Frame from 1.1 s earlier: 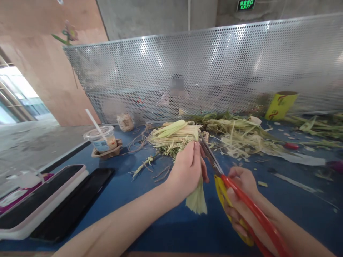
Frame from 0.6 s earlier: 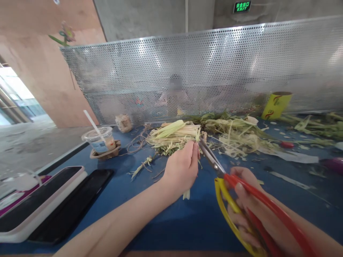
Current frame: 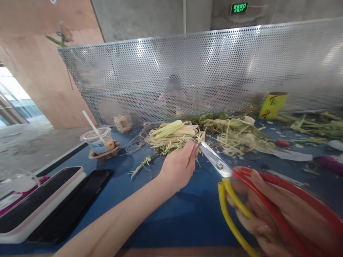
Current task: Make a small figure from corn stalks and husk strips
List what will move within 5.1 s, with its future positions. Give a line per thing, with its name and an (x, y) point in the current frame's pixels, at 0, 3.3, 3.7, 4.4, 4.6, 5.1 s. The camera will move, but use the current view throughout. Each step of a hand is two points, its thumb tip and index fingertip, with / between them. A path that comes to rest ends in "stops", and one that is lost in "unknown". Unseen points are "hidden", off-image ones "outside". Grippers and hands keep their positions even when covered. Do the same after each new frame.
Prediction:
scissors with red and yellow handles: (242, 190) hidden (227, 176) (217, 187) stops
knotted bundle of pale green corn husk strips: (197, 146) (189, 134) (167, 163) (170, 170) (177, 168) (180, 167)
left hand: (197, 147)/(195, 158) (191, 137)/(190, 141) (180, 149)/(183, 142) (165, 147)/(174, 154) (170, 156)/(171, 155) (183, 169)/(189, 162)

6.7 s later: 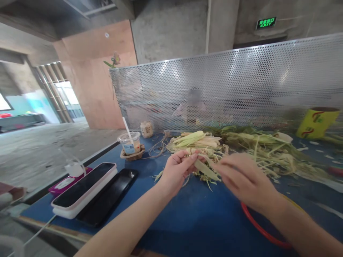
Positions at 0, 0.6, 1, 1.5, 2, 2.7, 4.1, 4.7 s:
knotted bundle of pale green corn husk strips: (202, 166) (200, 162) (201, 161) (209, 168) (211, 178) (212, 177) (210, 181) (218, 198)
left hand: (198, 155)/(199, 154) (203, 158)/(205, 152) (201, 158)/(202, 157) (209, 168)/(207, 169) (207, 170)/(206, 166) (214, 183)/(213, 185) (218, 183)/(218, 189) (219, 198)/(218, 212)
right hand: (223, 172)/(208, 170) (205, 176)/(208, 166) (213, 172)/(208, 167) (217, 167)/(214, 166) (220, 176)/(208, 173) (214, 172)/(206, 173) (216, 177)/(208, 177) (207, 176)/(210, 185)

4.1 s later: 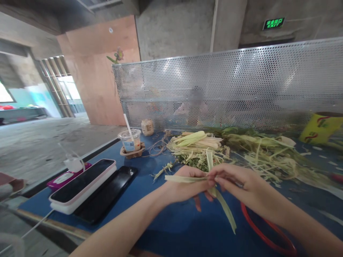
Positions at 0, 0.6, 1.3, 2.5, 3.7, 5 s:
knotted bundle of pale green corn husk strips: (211, 183) (218, 200) (213, 189) (211, 187) (213, 186) (212, 182)
left hand: (219, 185)/(219, 191) (220, 201)/(218, 215) (220, 186)/(216, 200) (214, 178)/(210, 192) (215, 178)/(211, 193) (215, 171)/(214, 184)
right hand: (217, 179)/(209, 179) (207, 177)/(211, 187) (216, 189)/(208, 189) (225, 183)/(218, 190) (221, 184)/(217, 190) (235, 189)/(215, 184)

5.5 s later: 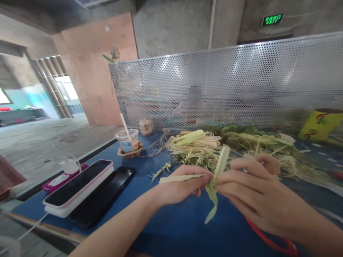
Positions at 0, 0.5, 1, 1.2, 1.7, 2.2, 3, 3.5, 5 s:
knotted bundle of pale green corn husk strips: (211, 183) (211, 176) (213, 165) (213, 167) (211, 169) (207, 172) (207, 176) (208, 178) (204, 175)
left hand: (214, 175)/(214, 188) (212, 170)/(207, 187) (216, 160)/(210, 174) (218, 158)/(207, 172) (213, 162)/(217, 167) (207, 166)/(211, 164) (206, 169)/(210, 169) (210, 172)/(214, 170) (204, 168)/(208, 164)
right hand: (229, 193)/(218, 193) (229, 183)/(215, 182) (223, 169)/(221, 164) (222, 172)/(222, 172) (222, 171)/(219, 175) (222, 178)/(213, 180) (226, 185)/(214, 189) (224, 187)/(211, 187) (215, 177)/(210, 178)

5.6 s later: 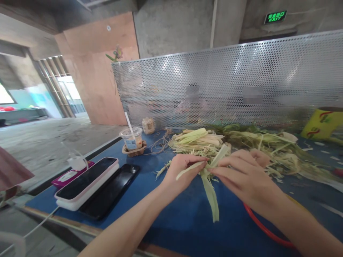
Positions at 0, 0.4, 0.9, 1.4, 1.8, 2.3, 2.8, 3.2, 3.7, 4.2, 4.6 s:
knotted bundle of pale green corn husk strips: (206, 170) (202, 158) (200, 158) (192, 152) (198, 152) (205, 157) (209, 160) (212, 161) (218, 165) (218, 164) (213, 159)
left hand: (206, 163)/(211, 161) (200, 153)/(202, 152) (199, 152)/(201, 153) (188, 145)/(192, 143) (193, 146)/(197, 144) (211, 161)/(203, 149) (209, 156)/(214, 166) (211, 160)/(216, 153) (217, 166)/(206, 152) (206, 163)/(211, 154) (194, 148)/(204, 150)
right hand: (218, 172)/(210, 172) (211, 191)/(205, 187) (202, 166)/(205, 181) (198, 180)/(205, 193) (205, 172)/(202, 169) (220, 159)/(222, 169) (208, 166)/(214, 158) (213, 163)/(211, 154) (214, 162)/(211, 157) (216, 161)/(215, 158) (226, 155)/(216, 153)

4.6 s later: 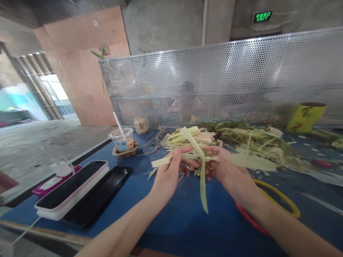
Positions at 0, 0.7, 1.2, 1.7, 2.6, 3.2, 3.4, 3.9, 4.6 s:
knotted bundle of pale green corn husk strips: (203, 158) (198, 162) (204, 175) (204, 174) (209, 172) (205, 167) (204, 168) (204, 167) (202, 166)
left hand: (183, 148)/(193, 149) (200, 160)/(197, 155) (205, 163)/(212, 172) (204, 161)/(213, 174) (214, 179)/(212, 162) (196, 157)/(200, 159) (196, 159)/(197, 165) (201, 166)/(196, 154) (206, 173)/(208, 166)
right hand: (214, 154)/(205, 152) (209, 161)/(205, 164) (209, 157)/(204, 160) (219, 150)/(220, 156) (225, 144)/(223, 150) (203, 168)/(198, 163) (201, 168)/(200, 170) (202, 166)/(201, 171) (204, 161)/(201, 174)

